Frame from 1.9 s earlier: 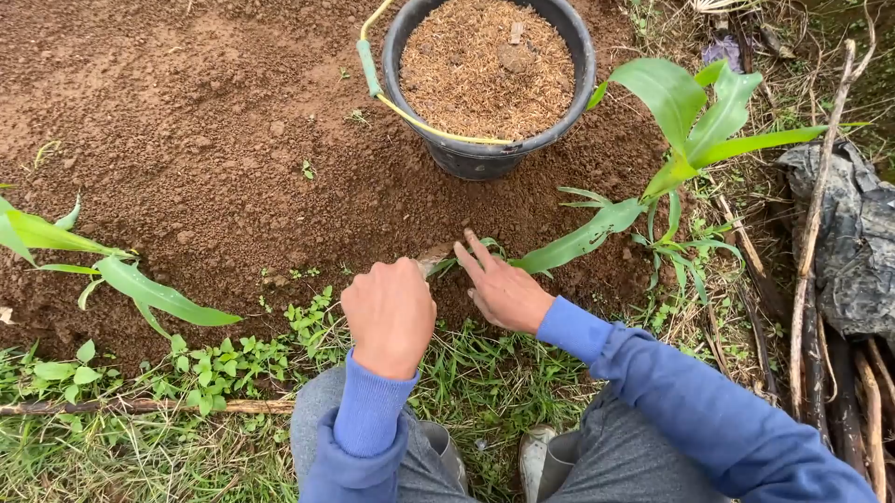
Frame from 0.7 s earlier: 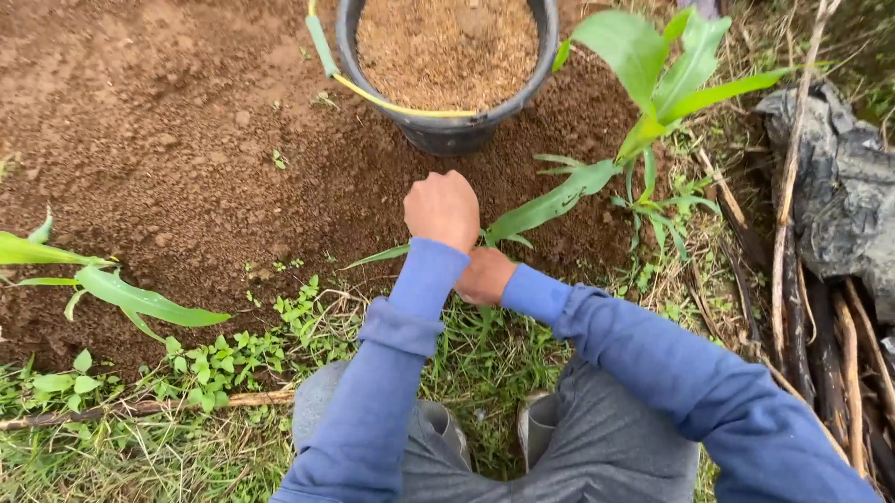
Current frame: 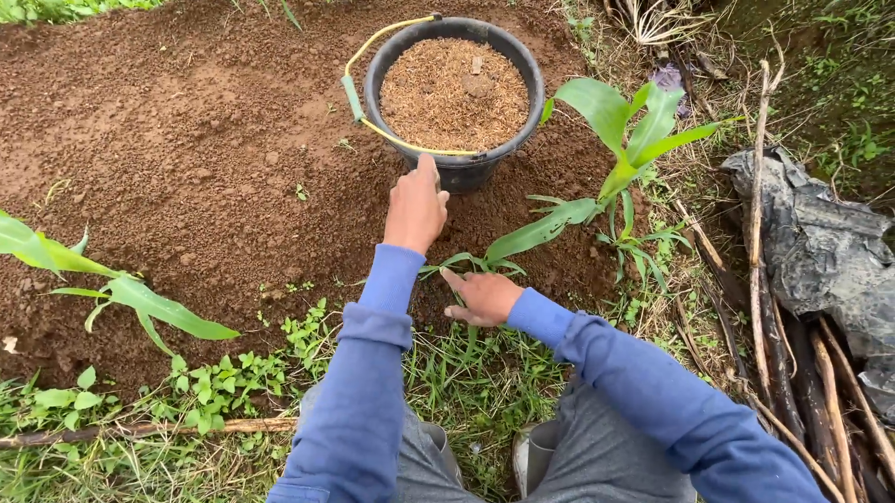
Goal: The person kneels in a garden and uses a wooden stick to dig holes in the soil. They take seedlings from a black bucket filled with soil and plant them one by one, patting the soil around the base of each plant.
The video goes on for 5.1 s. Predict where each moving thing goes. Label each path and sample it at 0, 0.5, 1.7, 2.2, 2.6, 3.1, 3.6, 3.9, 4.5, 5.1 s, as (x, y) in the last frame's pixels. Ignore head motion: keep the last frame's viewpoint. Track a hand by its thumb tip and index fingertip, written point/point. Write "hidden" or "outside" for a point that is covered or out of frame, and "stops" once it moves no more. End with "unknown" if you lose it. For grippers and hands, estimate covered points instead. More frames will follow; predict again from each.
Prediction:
stick-like machete with wooden handle: (435, 182) (420, 200) (414, 199) (417, 198) (416, 199) (415, 201) (428, 177) (431, 175) (430, 188) (435, 187)
left hand: (443, 194)/(433, 184) (433, 217)/(423, 208) (426, 210)/(410, 196) (429, 211)/(414, 195) (428, 209)/(413, 191) (422, 214)/(411, 188) (438, 193)/(425, 179) (442, 190)/(426, 170) (442, 202)/(423, 193) (446, 202)/(427, 181)
right hand: (447, 307)/(448, 274) (460, 121)/(458, 112) (461, 113)/(466, 124) (462, 128)/(468, 116) (453, 123)/(455, 120) (469, 112)/(464, 108) (469, 211)/(466, 198) (462, 230)/(462, 221) (461, 240)/(461, 236) (444, 235)/(451, 236)

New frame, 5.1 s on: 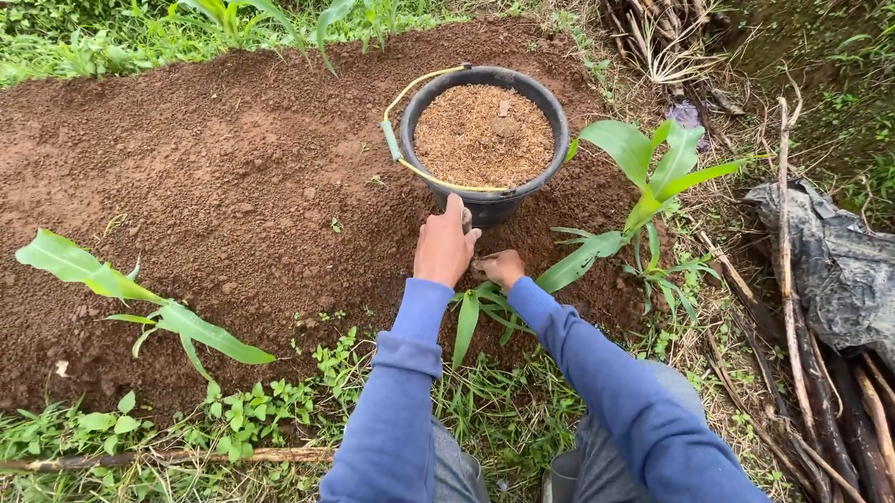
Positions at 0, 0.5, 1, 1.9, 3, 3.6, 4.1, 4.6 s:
stick-like machete with wooden handle: (466, 221) (473, 215) (427, 222) (395, 261) (402, 262) (403, 273) (378, 279) (428, 290)
left hand: (476, 234)/(458, 215) (480, 228)/(470, 221) (442, 228)/(425, 224) (394, 279)/(375, 275) (397, 274)/(379, 272) (400, 298)/(384, 300) (378, 303)/(362, 306) (425, 317)/(417, 327)
right hand: (470, 266)/(476, 266) (491, 263)/(487, 276) (475, 264)/(473, 255) (483, 261)/(468, 249) (454, 263)/(444, 258) (470, 278)/(461, 267) (483, 277)/(477, 270) (492, 280)/(481, 243)

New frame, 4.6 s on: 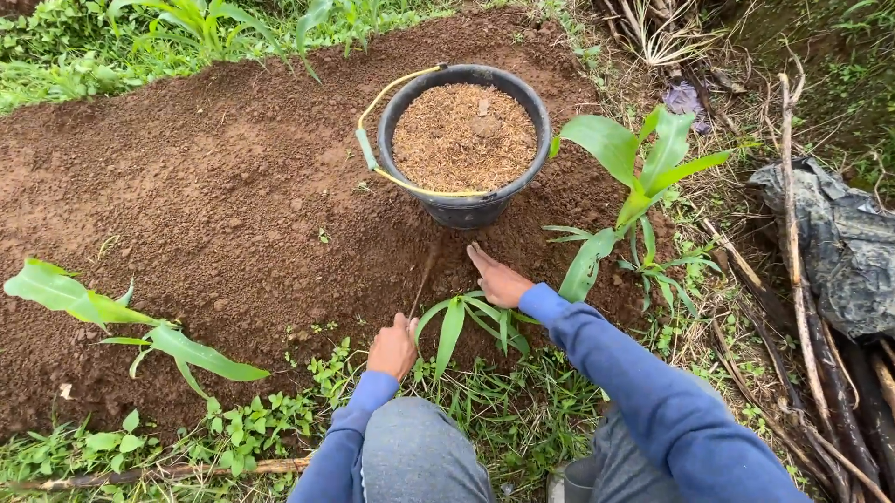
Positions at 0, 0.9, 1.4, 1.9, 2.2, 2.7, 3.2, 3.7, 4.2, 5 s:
stick-like machete with wooden handle: (418, 296) (422, 295) (426, 292) (419, 271) (433, 270) (407, 280) (427, 299) (407, 291) (435, 298) (424, 302)
left hand: (415, 323)/(409, 334) (413, 325)/(407, 339) (424, 325)/(418, 336) (411, 287)/(396, 290) (431, 280)/(412, 286) (405, 302)/(386, 310) (419, 327)/(412, 342) (405, 316)/(404, 337) (426, 329)/(414, 337) (423, 337)/(411, 352)
right hand: (480, 284)/(467, 247) (489, 280)/(459, 263) (515, 264)/(512, 241) (497, 265)/(487, 245) (500, 271)/(495, 242) (458, 267)/(453, 239) (465, 276)/(456, 253) (469, 270)/(470, 245) (463, 272)/(467, 243) (460, 276)/(448, 252)

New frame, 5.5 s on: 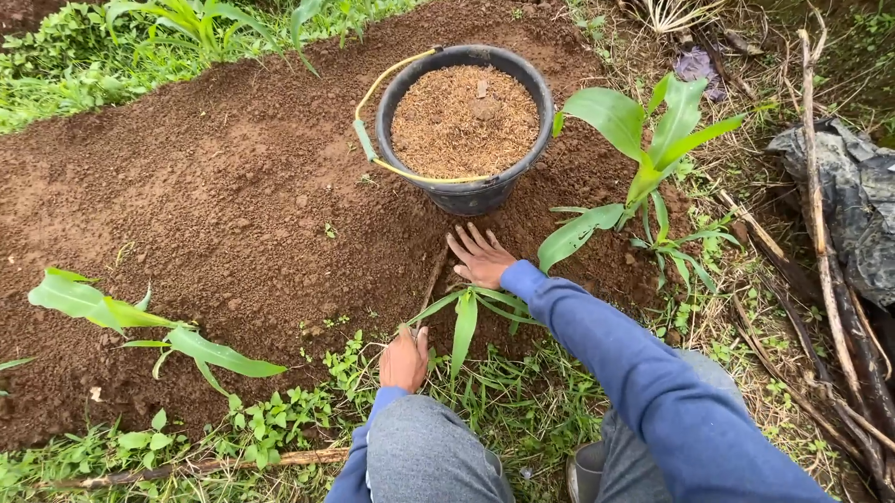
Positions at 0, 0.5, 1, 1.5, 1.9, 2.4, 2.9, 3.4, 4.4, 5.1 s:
stick-like machete with wooden handle: (428, 296) (415, 295) (393, 272) (439, 289) (437, 270) (461, 234) (438, 243) (443, 272) (385, 349) (389, 429)
left hand: (427, 332)/(415, 343) (418, 329)/(412, 337) (398, 297)/(396, 313) (437, 321)/(432, 338) (427, 282)/(412, 284) (454, 244)/(440, 250) (428, 257)/(411, 259) (431, 294)/(418, 299) (396, 413)/(396, 424) unknown
right hand: (452, 266)/(443, 240) (520, 220)/(518, 213) (506, 245)/(510, 227) (490, 246)/(482, 226) (515, 247)/(511, 229) (515, 254)/(522, 228) (511, 253)/(507, 229) (499, 262)/(487, 247) (547, 259)/(537, 251) (474, 191)/(492, 196)

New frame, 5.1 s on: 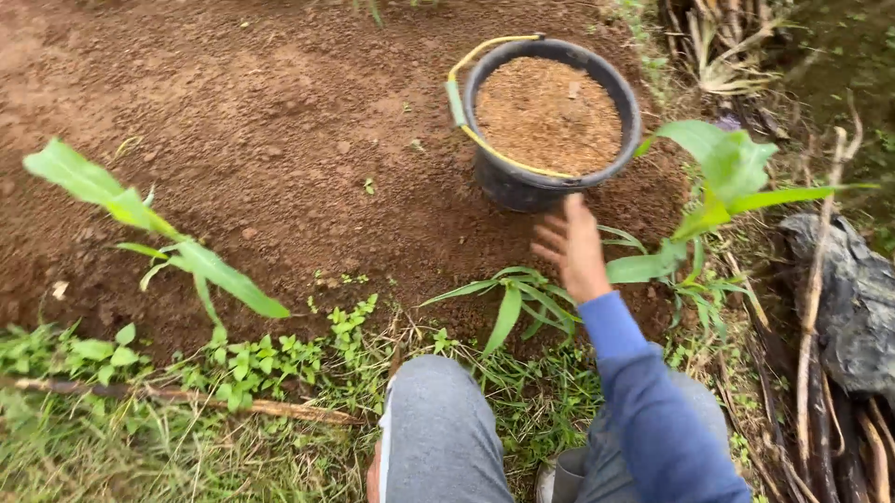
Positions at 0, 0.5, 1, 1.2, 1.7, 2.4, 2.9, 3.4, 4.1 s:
black bucket with yellow handle: (548, 123) (547, 132) (405, 106) (354, 117) (348, 112) (344, 109) stops
stick-like machete with wooden handle: (382, 405) (365, 455) (339, 422) (313, 363) (266, 305) (270, 264) (263, 314) (186, 413) hidden
right hand: (572, 194)/(569, 204) (561, 189)/(559, 186) (422, 158)/(423, 155) (365, 152)/(365, 143) (354, 141)/(361, 156) (350, 143)/(357, 160) (289, 242)/(281, 242) (248, 257)/(256, 245) (285, 126)/(299, 104)

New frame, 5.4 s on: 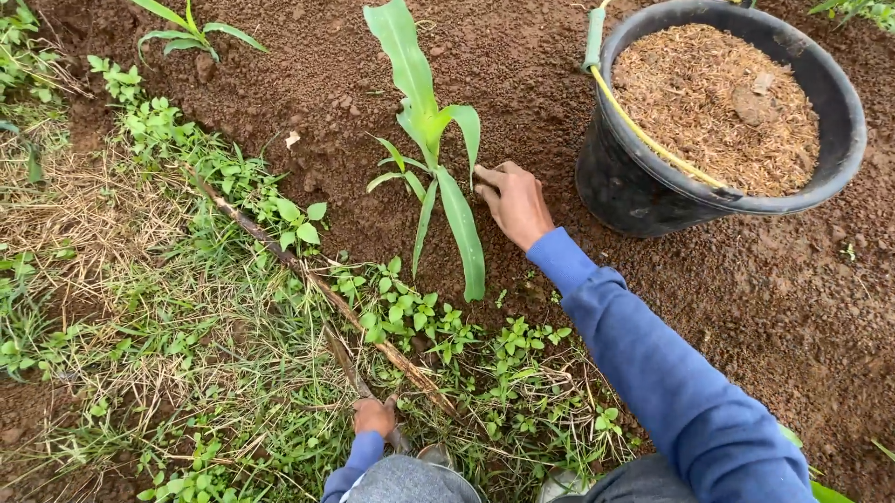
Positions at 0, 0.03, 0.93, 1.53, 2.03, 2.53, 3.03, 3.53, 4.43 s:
stick-like machete with wooden handle: (358, 383) (358, 384) (359, 384) (358, 384) (357, 382) (361, 383) (358, 386) (350, 394) (498, 268)
left hand: (395, 398)/(374, 410) (395, 398)/(374, 410) (395, 400)/(371, 412) (396, 398)/(374, 410) (395, 397)/(374, 410) (396, 398)/(372, 410) (394, 403)/(366, 410) (383, 432)/(370, 438) (476, 288)/(462, 302)
right hand: (480, 189)/(481, 165) (485, 188)/(483, 163) (491, 217)/(486, 195) (484, 217)/(500, 180) (461, 184)/(486, 141) (462, 178)/(469, 151) (475, 234)/(502, 180) (501, 265)/(524, 215) (538, 256)/(549, 221)

